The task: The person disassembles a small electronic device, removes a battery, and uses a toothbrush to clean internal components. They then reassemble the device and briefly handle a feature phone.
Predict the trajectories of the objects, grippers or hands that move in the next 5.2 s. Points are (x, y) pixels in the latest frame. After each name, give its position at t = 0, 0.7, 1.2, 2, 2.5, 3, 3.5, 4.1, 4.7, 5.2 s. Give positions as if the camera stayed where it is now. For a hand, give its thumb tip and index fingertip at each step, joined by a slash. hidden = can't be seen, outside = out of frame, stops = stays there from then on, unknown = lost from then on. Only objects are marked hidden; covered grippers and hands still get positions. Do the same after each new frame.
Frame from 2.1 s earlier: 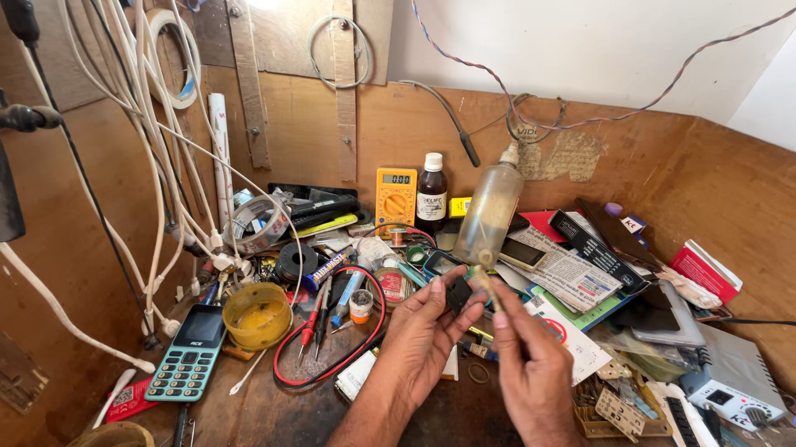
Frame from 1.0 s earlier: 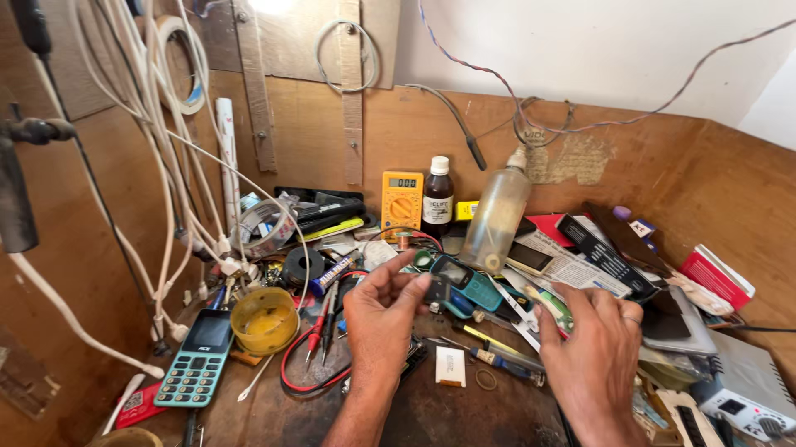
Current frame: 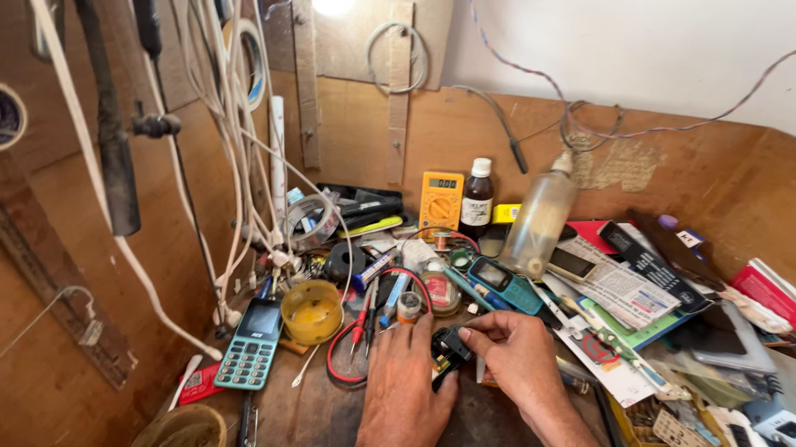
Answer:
small black plastic phone part: (458, 341) (444, 341) (448, 343) (440, 335) (448, 344) (441, 339) (448, 332) (446, 318) (443, 315) (440, 313)
left hand: (452, 379)/(426, 309) (450, 377)/(425, 312) (450, 377)/(424, 306) (448, 371)/(421, 309) (451, 376)/(424, 316) (448, 375)/(422, 318) (453, 366)/(422, 307) (453, 343)/(425, 306) (439, 318)/(442, 310) (438, 318)/(443, 310)
right hand: (465, 332)/(469, 338) (454, 333)/(467, 332) (473, 322)/(477, 314) (491, 382)/(441, 329) (514, 371)/(463, 320) (500, 390)/(461, 336) (515, 342)/(488, 312) (458, 325)/(455, 322) (453, 318)/(451, 321) (446, 321)/(454, 326)

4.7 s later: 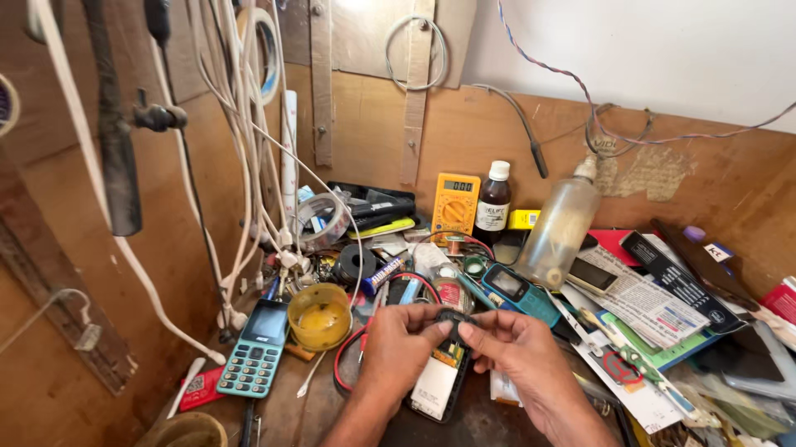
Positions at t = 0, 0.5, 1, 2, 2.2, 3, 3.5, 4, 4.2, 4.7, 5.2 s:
black phone rear housing: (442, 370) (441, 369) (450, 359) stops
phone circuit board with screen: (438, 377) (437, 379) (449, 371) (452, 374) (451, 375) (454, 376) (451, 374) (450, 374) (447, 378) (453, 365) (452, 366)
left hand: (449, 325)/(453, 316) (448, 325)/(454, 316) (444, 317)/(443, 306) (443, 321)/(447, 316) (442, 320)/(447, 315) (441, 320)/(446, 312) (440, 322)/(446, 315) (440, 322)/(445, 315) (440, 321)/(445, 314) (434, 314)/(447, 314) (432, 307)/(447, 319)
right hand: (464, 326)/(461, 328) (456, 328)/(464, 334) (464, 316)/(462, 319) (461, 322)/(459, 320) (462, 320)/(463, 317) (469, 403)/(472, 389) (457, 415)/(460, 384) (458, 413)/(459, 381) (462, 398)/(461, 373) (462, 337)/(467, 318) (456, 336)/(458, 312)

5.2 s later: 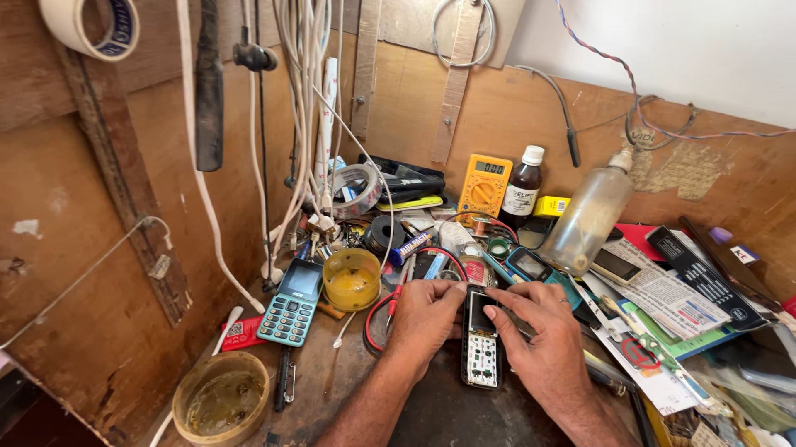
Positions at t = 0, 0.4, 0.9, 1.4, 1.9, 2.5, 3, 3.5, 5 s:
black phone rear housing: (481, 339) (483, 340) (486, 336) (488, 326) (493, 331) (500, 335) (516, 359) (531, 366) (504, 367)
phone circuit board with screen: (481, 340) (483, 342) (486, 340) (488, 328) (493, 332) (500, 337) (515, 359) (530, 365) (505, 367)
left hand: (464, 284)/(477, 297) (472, 288)/(478, 292) (479, 303)/(477, 291) (471, 290)/(471, 276) (465, 294)/(471, 273) (470, 299)/(474, 276) (473, 324)/(470, 299) (444, 345)/(443, 311) (433, 323)/(434, 299)
right hand: (489, 312)/(493, 290) (502, 307)/(507, 285) (533, 302)/(535, 290) (538, 329)/(542, 315) (549, 351)/(552, 334) (539, 369)/(564, 334) (498, 401)/(530, 328) (512, 391)/(563, 319) (544, 290)/(552, 279)

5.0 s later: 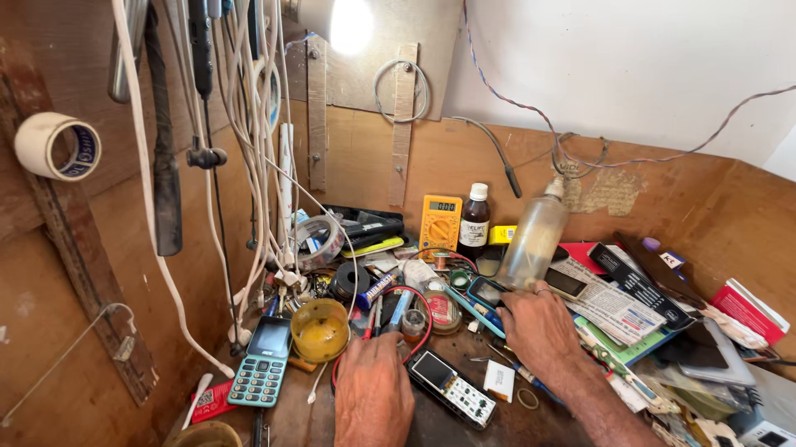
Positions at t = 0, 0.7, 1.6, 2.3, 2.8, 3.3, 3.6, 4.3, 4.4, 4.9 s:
green and cream toothbrush: (609, 360) (609, 360) (609, 360) (609, 360) (609, 360) (587, 338) (602, 349) (424, 355) (420, 338) (394, 337)
teal phone front cover with keypad: (498, 298) (498, 299) (495, 290) (474, 321) (421, 360) (401, 367) (399, 369) (404, 358) (401, 352) (394, 333)
translucent plastic squeeze bottle: (535, 238) (535, 238) (555, 262) (556, 271) stops
left hand: (396, 358)/(396, 335) (398, 356)/(396, 332) (396, 360)/(395, 339) (402, 347)/(403, 327) (411, 345)/(412, 333) (394, 336)/(406, 333) (369, 322)/(403, 325) (376, 326)/(408, 319) (373, 328)/(395, 316) (372, 326)/(393, 316)
right hand: (498, 311)/(504, 300) (502, 329)/(506, 293) (502, 306)/(507, 302) (498, 324)/(489, 322) (448, 360)/(438, 355) (572, 332)/(581, 328) (586, 348)/(597, 345) (432, 373)/(415, 338) (432, 371)/(414, 324) (403, 362)/(393, 326)

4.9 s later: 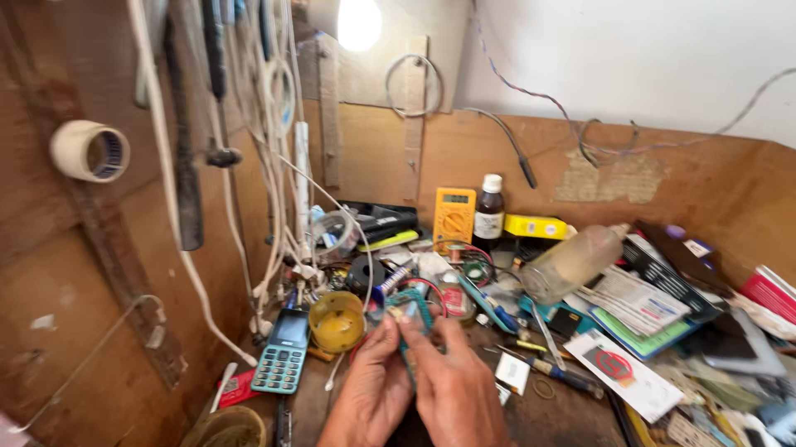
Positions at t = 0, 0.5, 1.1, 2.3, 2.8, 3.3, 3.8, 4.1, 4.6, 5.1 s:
green and cream toothbrush: (410, 329) (430, 307) (429, 310) (412, 388) (424, 316) (417, 345) (469, 363) (457, 352) (426, 325) (568, 336)
teal phone front cover with keypad: (412, 325) (414, 345) (417, 348) (395, 333) (414, 340) (410, 334) (415, 340) (432, 344) (431, 348) (409, 326)
left hand: (390, 319)/(410, 309) (390, 325)/(407, 309) (394, 323)/(406, 309) (361, 312)/(388, 297) (389, 321)/(402, 304) (390, 318)/(409, 301) (408, 330)/(406, 305) (425, 352)/(414, 306) (431, 356)/(422, 305) (385, 315)/(393, 301)
right hand: (421, 353)/(410, 319) (433, 336)/(422, 298) (432, 334)/(416, 298) (444, 401)/(416, 370) (437, 346)/(421, 309) (437, 366)/(421, 331) (477, 379)/(478, 360) (465, 365)/(459, 329) (449, 345)/(428, 311) (572, 341)/(574, 323)

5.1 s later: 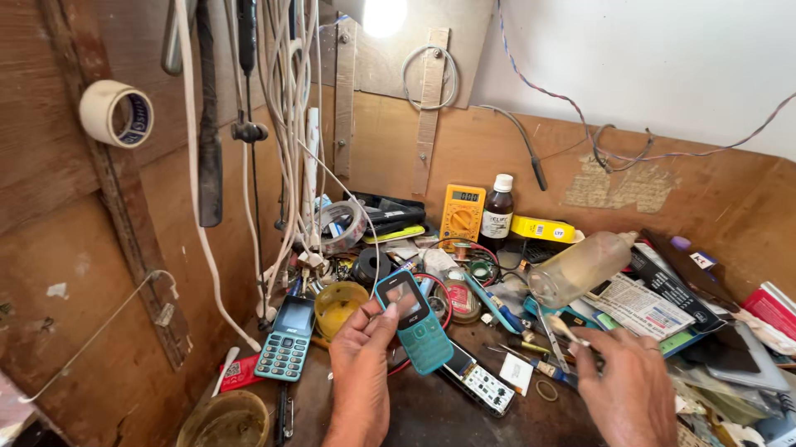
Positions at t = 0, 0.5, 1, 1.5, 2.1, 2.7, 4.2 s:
green and cream toothbrush: (575, 340) (600, 376) stops
black phone rear housing: (476, 377) (476, 377) (476, 377) (470, 375) (468, 377) (467, 377) (457, 344)
teal phone front cover with keypad: (414, 322) (456, 335) (499, 360) (476, 368) (474, 369) (473, 370) (455, 338)
left hand: (391, 309)/(398, 296) (434, 330)/(429, 331) (411, 332)/(406, 342) (408, 339)/(404, 329) (410, 341)/(405, 329) (410, 340)/(406, 331) (422, 320)/(426, 314)
right hand: (576, 346)/(577, 329) (463, 377)/(486, 326) (504, 388)/(526, 351) (478, 397)/(499, 357) (474, 400)/(498, 359) (470, 404)/(493, 359) (519, 338)/(522, 321)

